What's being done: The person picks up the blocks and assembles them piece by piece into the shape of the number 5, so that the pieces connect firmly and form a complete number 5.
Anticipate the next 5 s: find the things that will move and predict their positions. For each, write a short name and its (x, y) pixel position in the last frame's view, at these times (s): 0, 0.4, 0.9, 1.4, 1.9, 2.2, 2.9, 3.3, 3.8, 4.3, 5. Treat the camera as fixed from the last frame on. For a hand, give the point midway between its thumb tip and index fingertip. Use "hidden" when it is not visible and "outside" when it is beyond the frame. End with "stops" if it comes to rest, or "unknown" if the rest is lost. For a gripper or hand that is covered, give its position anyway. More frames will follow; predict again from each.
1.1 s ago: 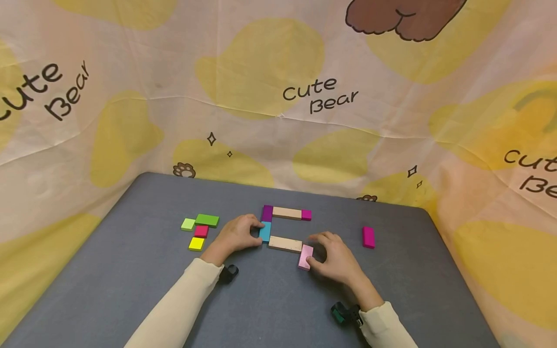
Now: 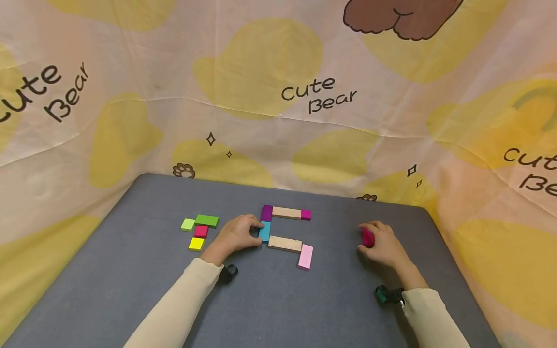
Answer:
magenta rectangular block: (367, 237) (368, 237) (367, 237) (363, 238) (352, 242) (345, 247) (329, 258) (319, 267) (305, 279) (295, 287) (294, 283)
right hand: (357, 236) (360, 237) (361, 236) (358, 236) (347, 242) (339, 246) (322, 258) (312, 269) (298, 281) (287, 289) (292, 285)

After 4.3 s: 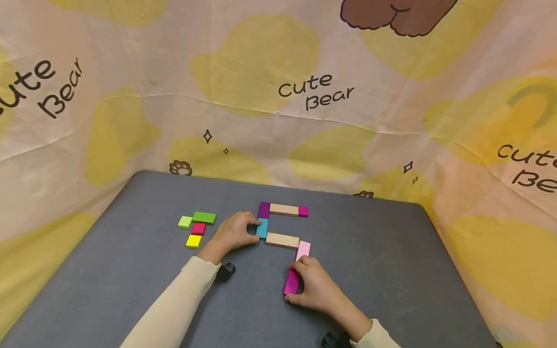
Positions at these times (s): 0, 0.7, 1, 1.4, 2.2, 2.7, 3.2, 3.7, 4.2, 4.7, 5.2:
green rectangular block: (205, 217) (205, 217) (205, 217) (205, 217) (205, 217) (207, 217) (207, 218) (209, 217) (218, 218) (232, 232) (252, 253)
left hand: (257, 232) (257, 231) (257, 231) (256, 228) (212, 220) (208, 218) (209, 219) (210, 216) (220, 217) (235, 233) (254, 256)
right hand: (285, 285) (289, 281) (289, 279) (289, 278) stops

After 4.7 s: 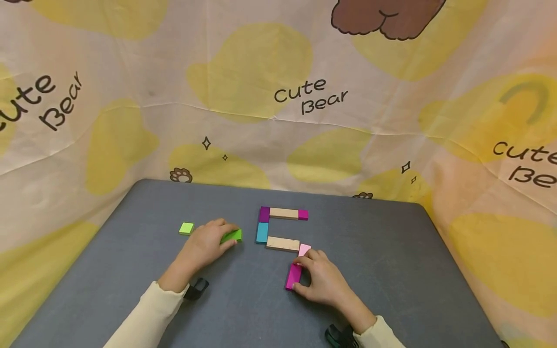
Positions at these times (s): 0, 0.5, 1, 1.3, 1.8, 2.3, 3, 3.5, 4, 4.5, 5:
green rectangular block: (231, 237) (252, 257) (263, 278) (267, 283) (272, 287) stops
left hand: (235, 237) (253, 260) (266, 281) (271, 286) (276, 290) (277, 290) (278, 290) (277, 287) (249, 267) (210, 251) (191, 248)

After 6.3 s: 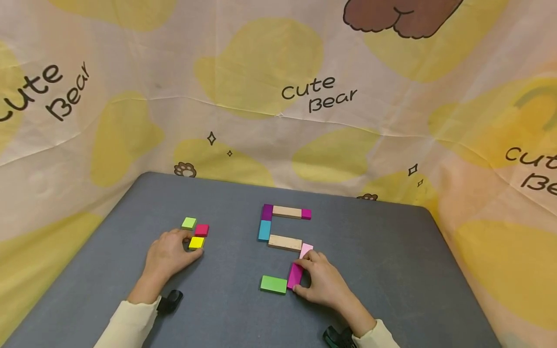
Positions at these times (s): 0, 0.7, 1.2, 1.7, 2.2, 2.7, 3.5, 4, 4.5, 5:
yellow square block: (197, 243) (221, 257) (240, 268) (253, 271) stops
left hand: (193, 245) (216, 261) (236, 273) (248, 275) (249, 276) (247, 273) (244, 263) (223, 241) (202, 230) (201, 228)

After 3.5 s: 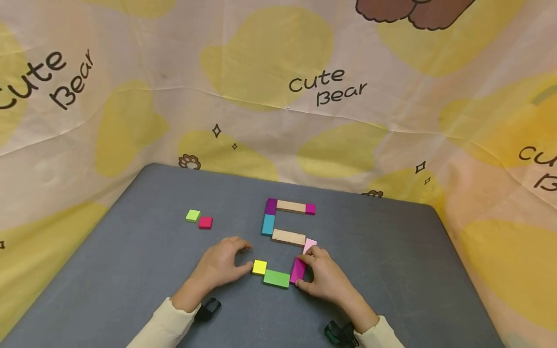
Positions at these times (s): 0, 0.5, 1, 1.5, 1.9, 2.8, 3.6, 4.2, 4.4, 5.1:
red square block: (205, 222) (205, 222) (205, 222) (207, 223) (207, 223) (228, 240) (245, 257) (248, 258) stops
left hand: (247, 258) (227, 235) (206, 224) (205, 221) (203, 223) (225, 242) (243, 258) (247, 260) (247, 261) (243, 247)

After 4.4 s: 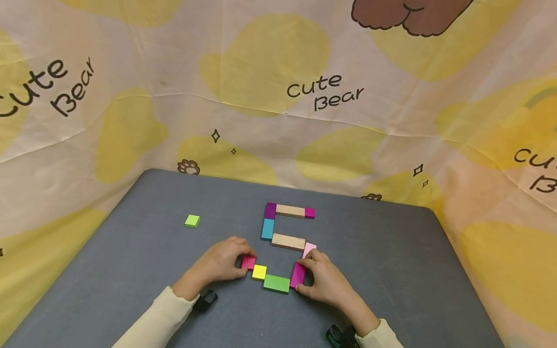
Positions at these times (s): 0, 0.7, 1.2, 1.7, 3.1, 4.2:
lime green square block: (192, 220) (192, 220) (192, 220) (192, 220) (197, 223) (237, 247)
left hand: (247, 265) (242, 251) (224, 236) (205, 226) (195, 223) (235, 249)

